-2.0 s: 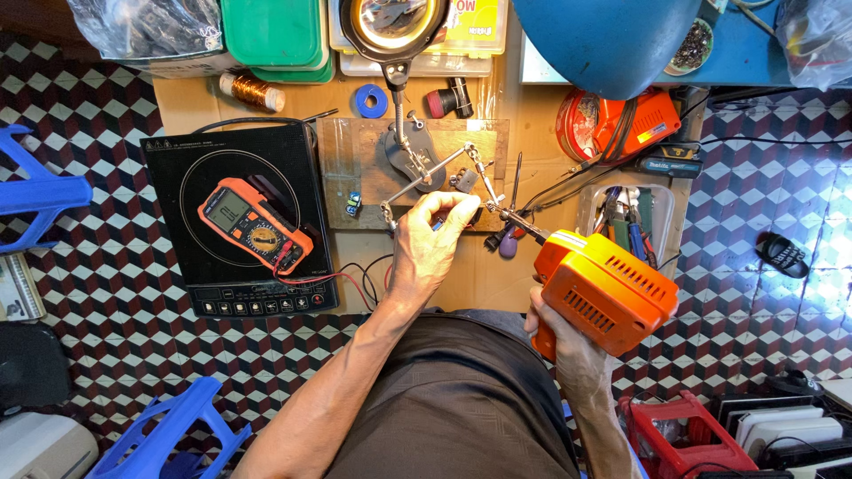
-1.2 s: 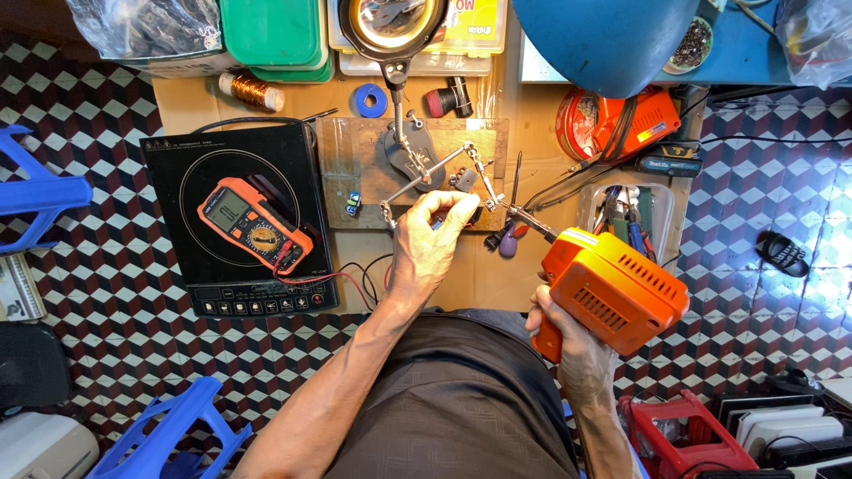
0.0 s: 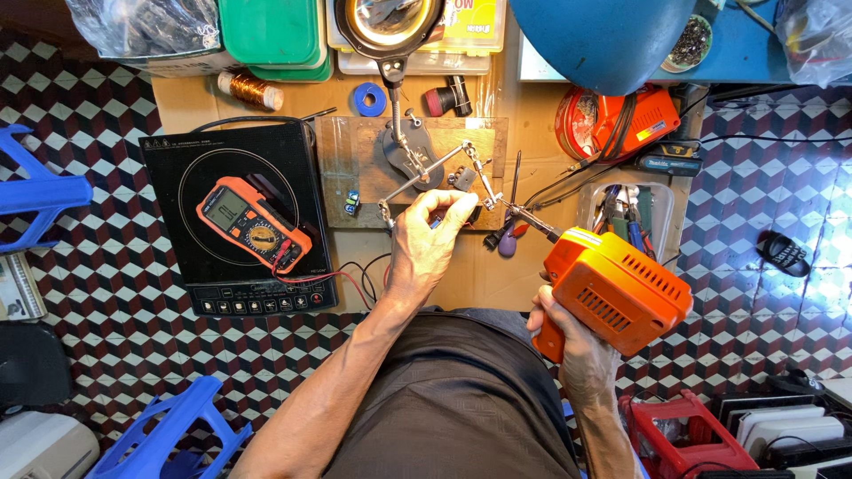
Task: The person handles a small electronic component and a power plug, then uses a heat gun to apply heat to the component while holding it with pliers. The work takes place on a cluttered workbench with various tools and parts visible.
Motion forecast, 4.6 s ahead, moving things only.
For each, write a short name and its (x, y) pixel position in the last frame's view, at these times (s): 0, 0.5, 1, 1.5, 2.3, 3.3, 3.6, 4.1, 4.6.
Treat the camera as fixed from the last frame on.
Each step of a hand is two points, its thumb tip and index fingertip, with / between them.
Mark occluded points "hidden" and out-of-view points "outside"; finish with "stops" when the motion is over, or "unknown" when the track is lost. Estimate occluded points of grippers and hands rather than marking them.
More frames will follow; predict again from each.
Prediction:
left hand: (469, 203)/(468, 202) (469, 202)/(468, 201) (470, 201)/(469, 200) (470, 201)/(469, 200) (469, 200)/(469, 199) (471, 232)/(474, 210) (471, 213)/(473, 198) (471, 215)/(472, 184) (470, 215)/(468, 193)

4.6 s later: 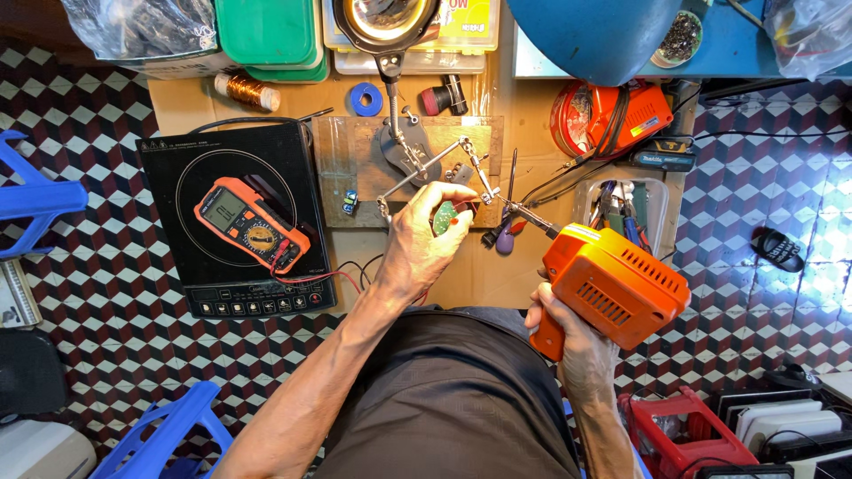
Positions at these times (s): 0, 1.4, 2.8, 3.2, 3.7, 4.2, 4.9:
orange soldering gun: (608, 282) (615, 284) (597, 239) (608, 272) (607, 277) (603, 279) (600, 279)
right hand: (546, 293)/(545, 275) (551, 294)/(548, 269) (536, 253)/(533, 223) (541, 281)/(546, 248) (543, 285)/(546, 256) stops

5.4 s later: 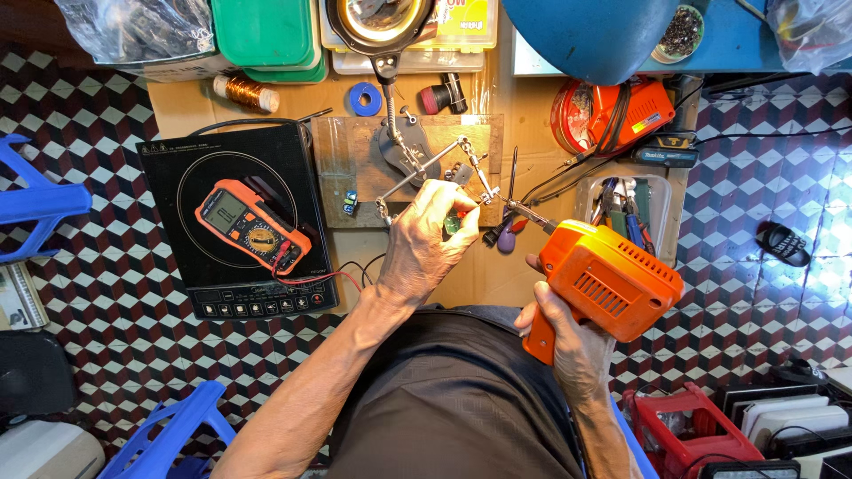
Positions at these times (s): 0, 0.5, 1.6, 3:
right hand: (543, 288)/(550, 258) (544, 288)/(551, 257) (535, 293)/(540, 275) (537, 293)/(539, 281)

